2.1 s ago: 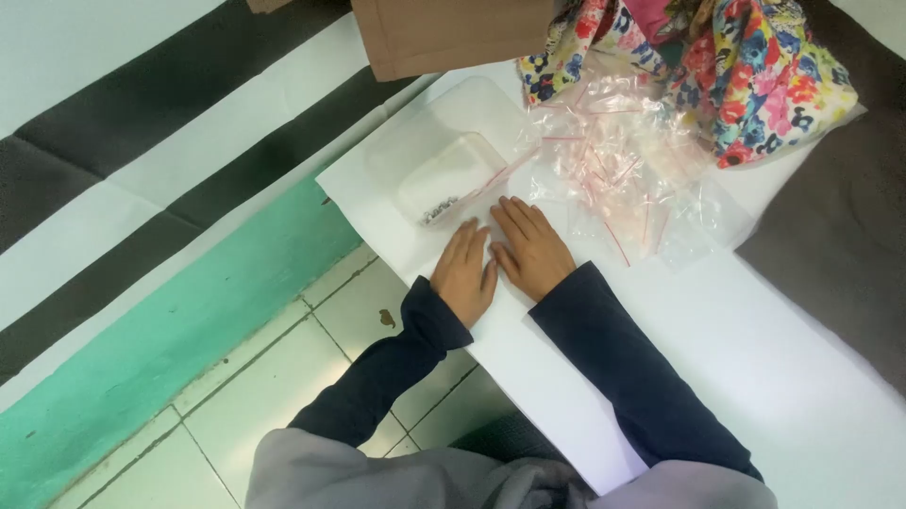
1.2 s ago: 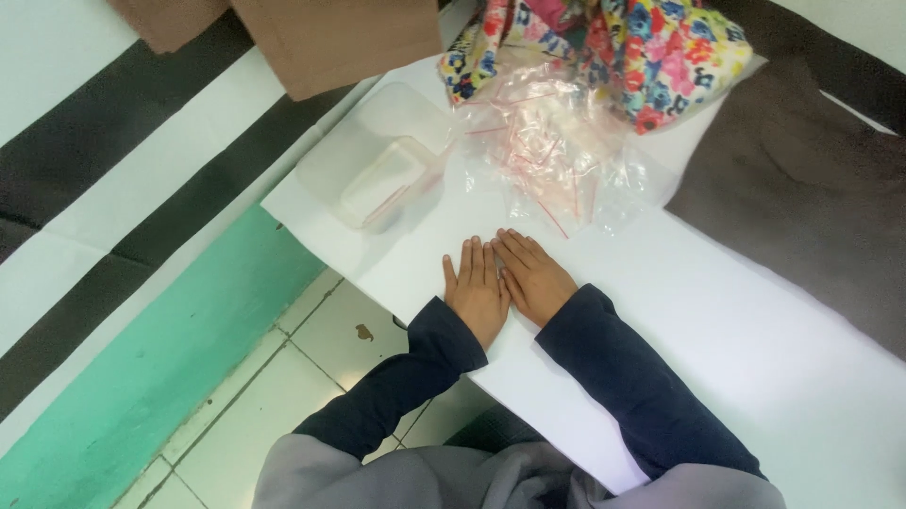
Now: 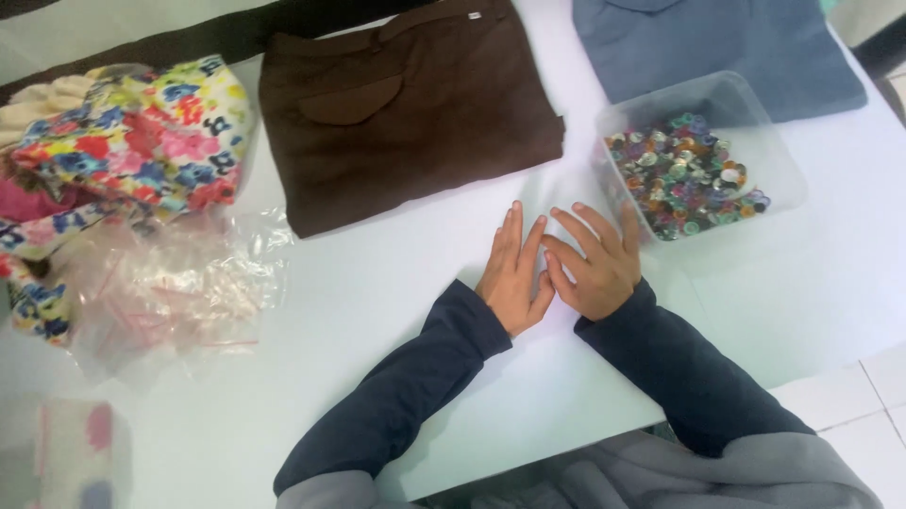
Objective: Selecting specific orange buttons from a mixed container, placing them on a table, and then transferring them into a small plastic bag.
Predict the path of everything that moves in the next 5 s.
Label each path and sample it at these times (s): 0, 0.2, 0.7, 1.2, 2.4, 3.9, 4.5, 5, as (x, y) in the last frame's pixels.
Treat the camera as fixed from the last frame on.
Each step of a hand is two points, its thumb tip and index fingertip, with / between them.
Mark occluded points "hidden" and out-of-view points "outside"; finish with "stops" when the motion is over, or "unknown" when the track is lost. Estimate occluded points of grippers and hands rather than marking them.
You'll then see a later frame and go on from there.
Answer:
left hand: (548, 274)/(545, 219) (599, 229)/(608, 180) (626, 183)/(631, 155) (617, 175)/(611, 171) (636, 173)/(622, 165) (616, 189)/(614, 188) (636, 161)/(628, 144) (607, 153)/(608, 146)
right hand: (549, 250)/(544, 237) (616, 184)/(627, 174) (614, 201)/(639, 143) (617, 194)/(631, 161) (642, 157)/(638, 133) (630, 198)/(633, 168) (642, 144)/(652, 138) (622, 154)/(611, 146)

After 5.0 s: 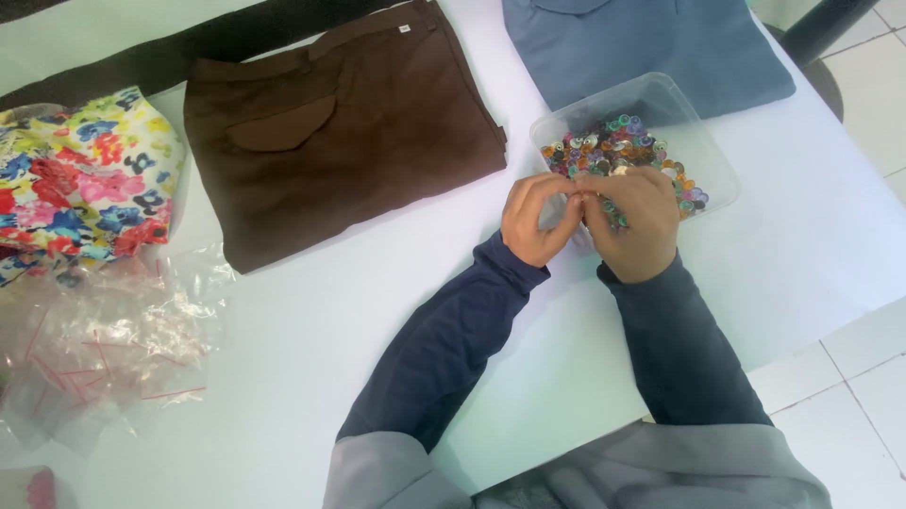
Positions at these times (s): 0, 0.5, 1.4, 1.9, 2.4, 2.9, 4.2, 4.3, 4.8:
small orange button: hidden (484, 258) (465, 241) stops
left hand: (575, 190)/(576, 184) (483, 265)/(482, 262) (463, 250)/(464, 241) (462, 253)/(461, 233) (539, 249)/(542, 228) (581, 191)/(588, 149) (597, 169)/(597, 159) stops
right hand: (591, 188)/(579, 183) (492, 263)/(481, 259) (470, 247)/(468, 236) (477, 245)/(470, 225) (600, 175)/(600, 144) (577, 214)/(580, 167) (623, 163)/(615, 154) (622, 165)/(615, 155) (603, 164)/(605, 160)

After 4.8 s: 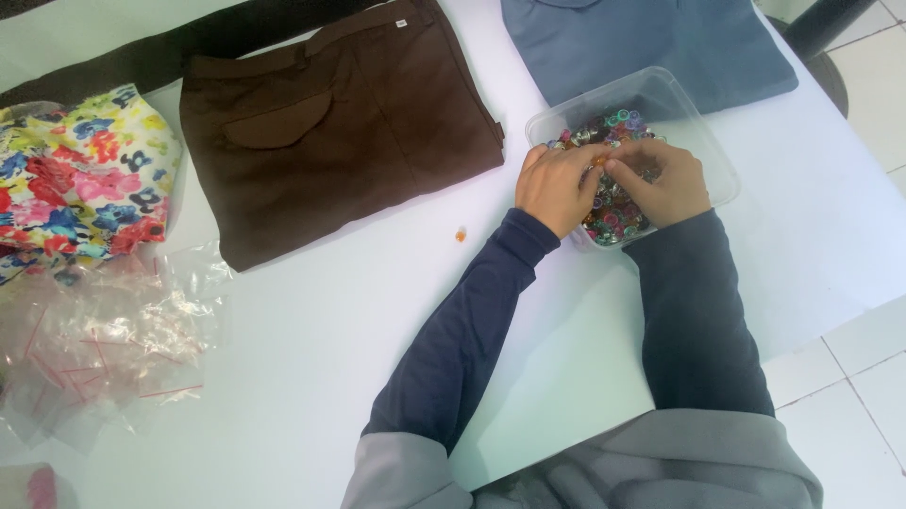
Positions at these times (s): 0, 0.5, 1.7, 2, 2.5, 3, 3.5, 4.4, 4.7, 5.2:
small orange button: (600, 163) (600, 163) (449, 256) (447, 247) (445, 247) (434, 243) stops
left hand: (598, 166)/(605, 151) (600, 173)/(601, 158) (447, 263)/(446, 260) (452, 256)/(444, 249) (451, 258)/(448, 246) (435, 251)/(435, 235) (430, 248)/(428, 236) (431, 251)/(426, 235) (435, 243)/(424, 221) (572, 208)/(581, 193)
right hand: (607, 159)/(609, 155) (604, 157)/(604, 158) (472, 256)/(470, 240) (462, 249)/(459, 231) (456, 246)/(448, 233) (454, 247)/(448, 231) (450, 239)/(445, 231) (447, 242)/(445, 227) (454, 239)/(452, 220) (591, 118)/(578, 110)

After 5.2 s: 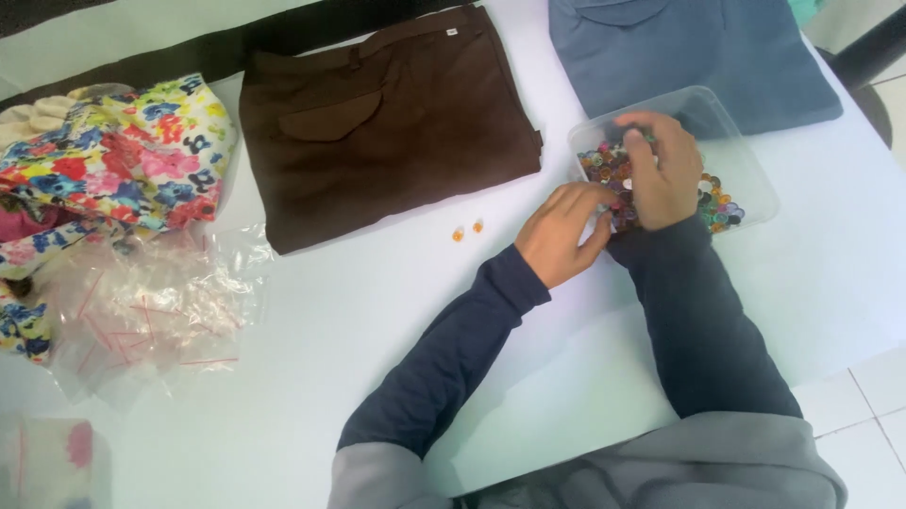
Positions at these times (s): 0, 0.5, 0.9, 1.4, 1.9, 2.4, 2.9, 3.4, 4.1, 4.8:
small orange button: hidden hidden hidden hidden (646, 154) (647, 149) (649, 144) (646, 141) (514, 225) (497, 219)
left hand: (604, 215)/(614, 200) (624, 184)/(623, 149) (615, 184)/(612, 178) (635, 154)/(630, 148) (649, 164)/(644, 147) (652, 150)/(640, 150) (654, 147)/(640, 152) (650, 152)/(647, 140) (513, 235)/(515, 229) (461, 234)/(457, 227)
right hand: (631, 129)/(618, 121) (629, 186)/(622, 141) (627, 177)/(623, 149) (666, 142)/(644, 140) (659, 145)/(641, 146) (656, 142)/(632, 147) (655, 135)/(647, 138) (651, 133)/(643, 133) (512, 227)/(510, 222) (497, 219)/(494, 218)

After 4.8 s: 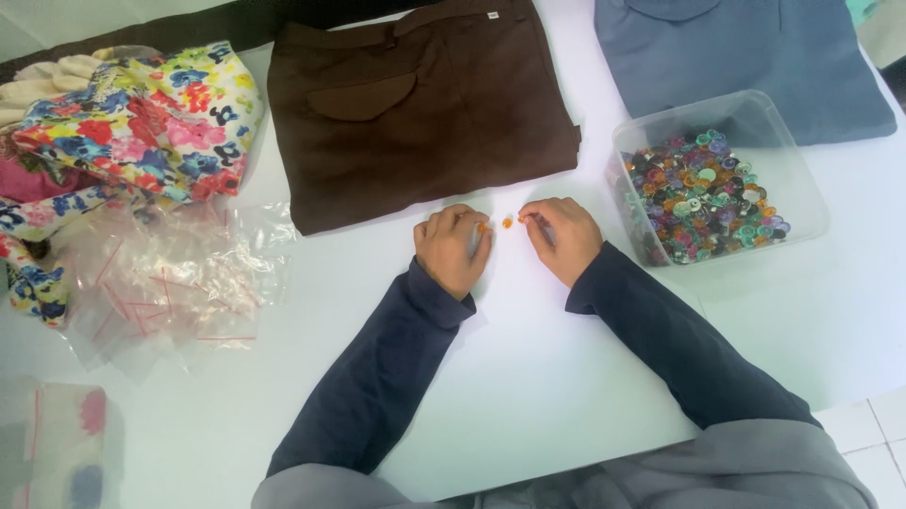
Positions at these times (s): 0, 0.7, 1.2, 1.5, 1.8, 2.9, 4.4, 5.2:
left hand: (486, 232)/(482, 224) (511, 233)/(498, 210) (497, 229)/(493, 221) (499, 229)/(495, 221) (500, 231)/(494, 221) (656, 200)/(686, 149) (672, 183)/(684, 163) (683, 188)/(685, 169)
right hand: (525, 220)/(522, 218) (525, 227)/(524, 209) (526, 224)/(524, 211) (524, 224)/(523, 211) (523, 226)/(523, 209) (656, 213)/(671, 160) (707, 164)/(690, 157) (685, 175)/(701, 153)

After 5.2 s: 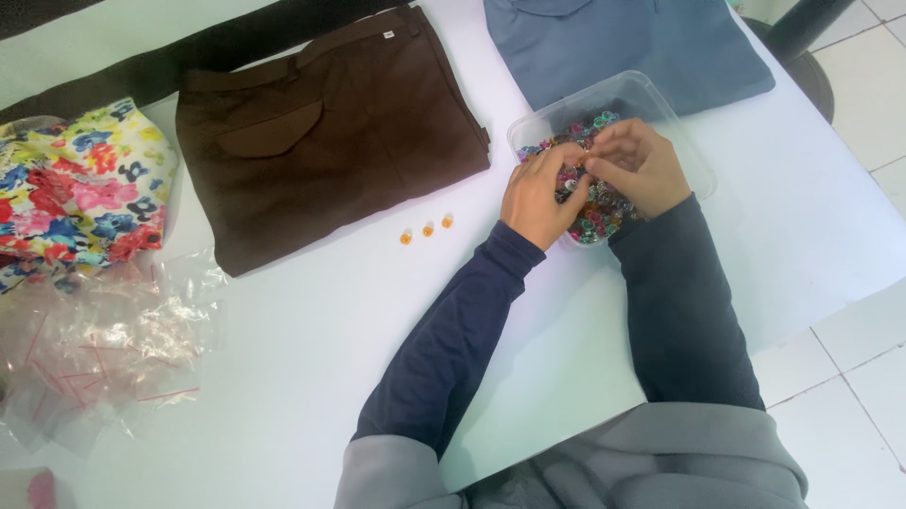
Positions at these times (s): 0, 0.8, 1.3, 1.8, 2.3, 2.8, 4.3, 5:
small orange button: (582, 160) (518, 205) (427, 272) (404, 261) (384, 251) hidden (384, 252) (384, 252)
left hand: (586, 176)/(583, 158) (518, 209)/(519, 203) (427, 280)/(425, 283) (386, 262)/(386, 258) (387, 259)/(387, 245) (413, 252)/(402, 232) (393, 255)/(389, 232) (578, 191)/(574, 169)
right hand: (585, 164)/(595, 141) (517, 204)/(515, 201) (453, 261)/(452, 245) (447, 240)/(441, 220) (449, 230)/(441, 214) (434, 241)/(431, 227) (455, 228)/(445, 211) (579, 184)/(578, 130)

